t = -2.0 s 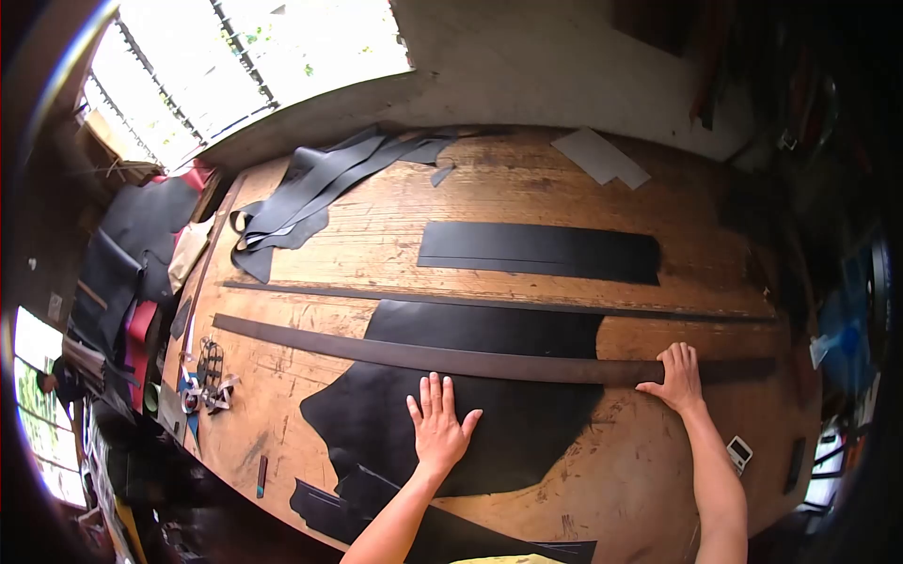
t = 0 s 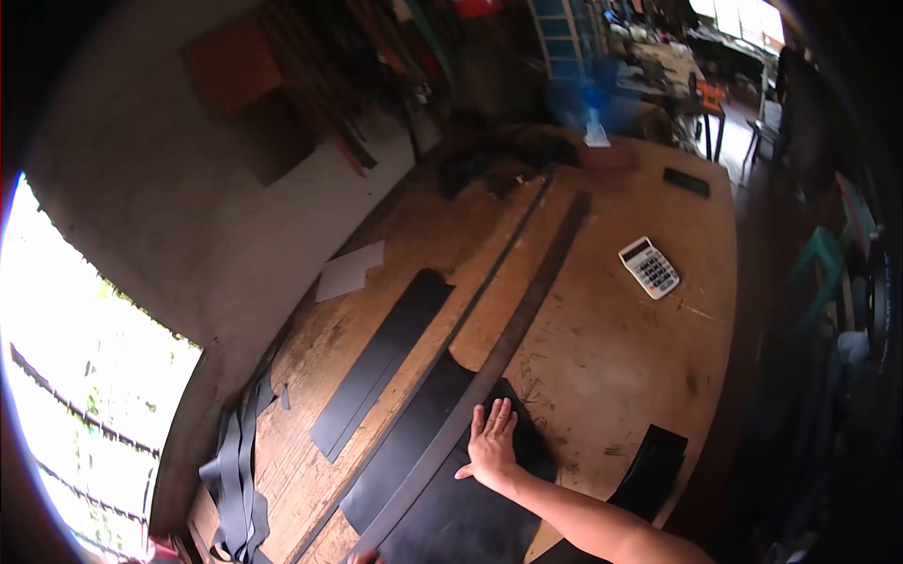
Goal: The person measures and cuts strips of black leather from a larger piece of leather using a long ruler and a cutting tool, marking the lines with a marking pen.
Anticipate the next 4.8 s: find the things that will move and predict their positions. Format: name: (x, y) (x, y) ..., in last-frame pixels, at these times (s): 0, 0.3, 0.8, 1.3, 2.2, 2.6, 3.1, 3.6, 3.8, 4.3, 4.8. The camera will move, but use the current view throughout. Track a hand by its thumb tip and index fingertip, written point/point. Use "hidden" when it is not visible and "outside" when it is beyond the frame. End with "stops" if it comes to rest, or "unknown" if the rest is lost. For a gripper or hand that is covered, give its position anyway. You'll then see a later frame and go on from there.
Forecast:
wide black leather strip: hidden hidden hidden hidden (388, 457) (401, 449) (515, 550) (583, 540) (586, 536) (587, 555) (597, 544)
stack of black leather strips: (628, 505) (628, 505) (628, 505) (628, 505) (628, 505) (628, 505) (628, 505) (628, 505) (628, 505) outside outside
cutting knife with brown and teal handle: hidden (455, 383) (460, 375) (424, 428) (323, 518) (353, 518) outside outside outside outside outside
left hand: (391, 533)/(383, 532) (466, 385)/(465, 374) (477, 370)/(475, 367) (444, 423)/(442, 418) (337, 516)/(338, 519) (374, 526)/(365, 530) outside outside outside outside (494, 543)/(449, 552)
right hand: (459, 474)/(482, 407) (465, 468)/(480, 408) (473, 453)/(476, 407) (468, 468)/(477, 405) (464, 471)/(474, 403) (447, 496)/(460, 459) (582, 462)/(575, 446) (646, 479)/(658, 447) (643, 486)/(652, 458) (634, 488)/(644, 465) (565, 386)/(547, 351)

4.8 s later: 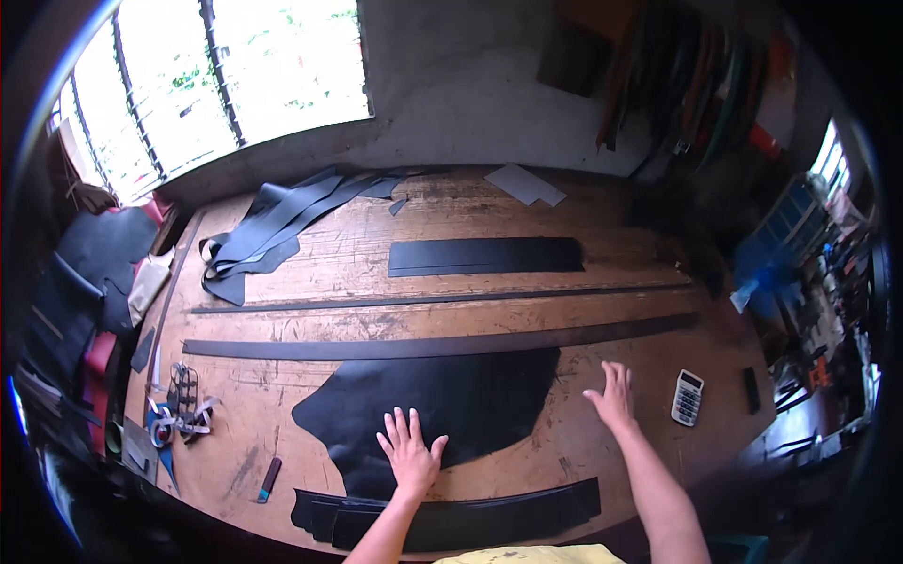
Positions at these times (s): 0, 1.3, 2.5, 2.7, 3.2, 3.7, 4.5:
long dark metal ruler: (451, 345) (455, 347) (453, 355) (449, 325) stops
irregular black leather piece: (423, 409) (433, 383) (435, 378) (435, 377) (429, 380) (438, 380) outside
left hand: (440, 440)/(407, 413) (459, 389)/(428, 366) (460, 388)/(425, 366) (452, 399)/(421, 373) (365, 437)/(348, 423) (375, 441)/(375, 452) unknown
right hand: (587, 396)/(604, 364) (602, 301)/(619, 273) (573, 353)/(599, 331) unknown

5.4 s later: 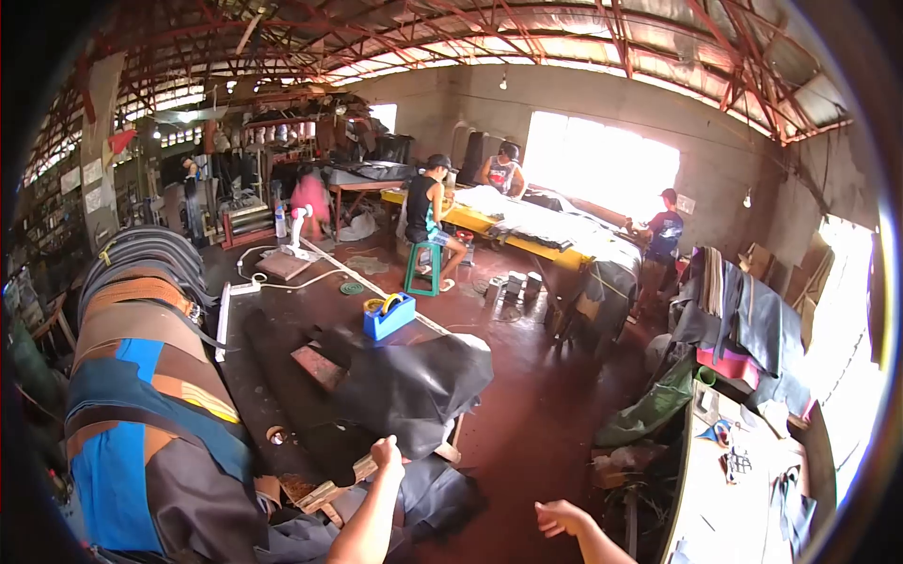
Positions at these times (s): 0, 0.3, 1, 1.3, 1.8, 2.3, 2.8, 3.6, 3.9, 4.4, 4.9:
left hand: (392, 435)/(395, 442) (396, 438)/(394, 442) (516, 537)/(513, 532) (678, 561)/(697, 554) outside outside outside outside (713, 557)/(712, 553) (779, 490)/(779, 488) (805, 478)/(803, 475)
right hand: (539, 503)/(538, 517) (599, 560)/(595, 562) outside outside outside unknown

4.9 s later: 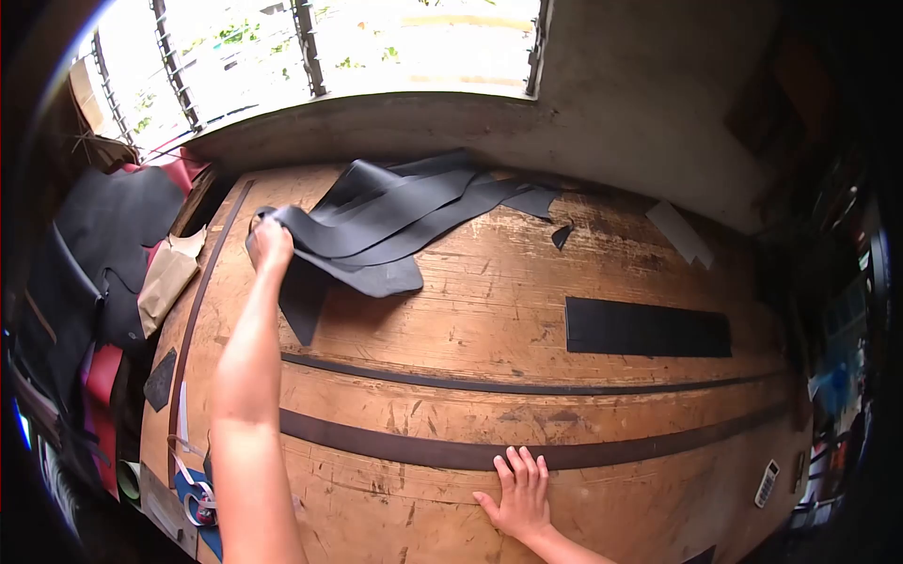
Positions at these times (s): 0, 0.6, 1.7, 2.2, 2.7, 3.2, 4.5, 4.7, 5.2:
long black leather hide: (381, 226) (345, 203) hidden hidden hidden (599, 534) (559, 552) stops
curled dark leather offcut: hidden hidden (412, 409) (412, 409) (412, 409) (412, 409) (412, 409) (411, 385) (234, 134)
left hand: (277, 227)/(270, 229) (233, 102)/(247, 109) unknown
right hand: (478, 496)/(500, 460) (481, 495)/(504, 459) (485, 506)/(517, 436) outside/(619, 518) (821, 455)/(837, 439) (735, 508)/(740, 496) (554, 562)/(590, 527) stops

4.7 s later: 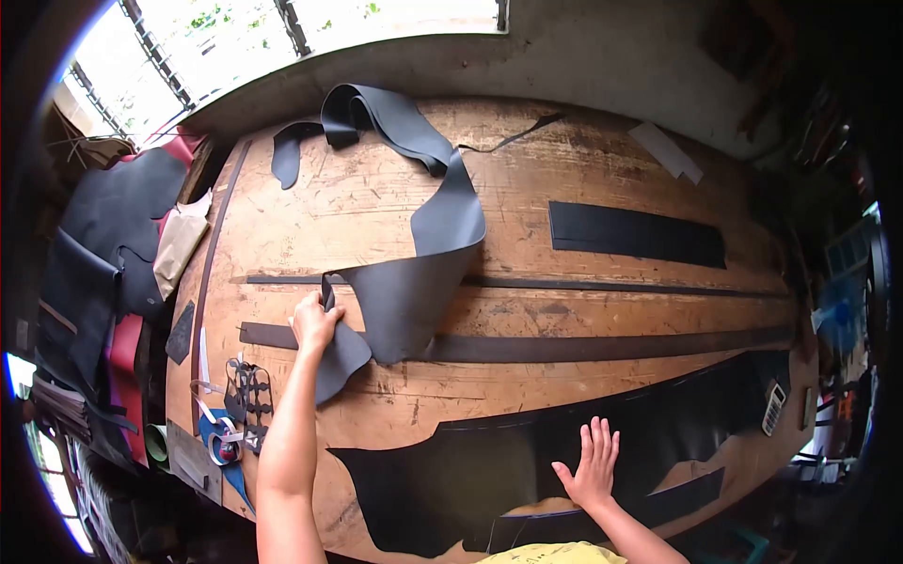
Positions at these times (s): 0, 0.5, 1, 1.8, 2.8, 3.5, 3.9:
long black leather hide: (557, 454) (557, 454) (647, 427) (676, 406) (621, 422) (566, 435) (566, 435)
curled dark leather offcut: (406, 289) (230, 99) (292, 146) stops
white calculator: (773, 407) (773, 407) (773, 407) (777, 411) (781, 434) stops
left hand: (342, 308)/(319, 291) (154, 77)/(150, 77) (471, 454)/(466, 417) (510, 440)/(498, 412) (540, 460)/(511, 447) (339, 501)/(326, 498) (284, 418)/(274, 408)
right hand: (555, 466)/(588, 426) (554, 465)/(588, 425) (561, 460)/(591, 423) (761, 419)/(784, 420) (739, 389)/(757, 376) (601, 446)/(634, 418) (607, 451)/(638, 422)

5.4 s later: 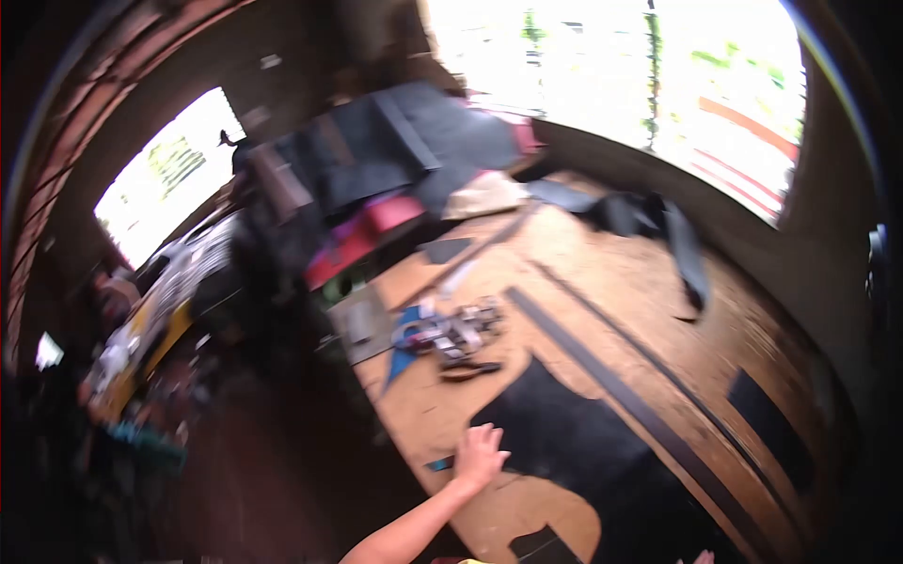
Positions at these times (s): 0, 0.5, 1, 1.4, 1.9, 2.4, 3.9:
cutting knife with brown and teal handle: (443, 464) (476, 534) outside outside hidden hidden hidden

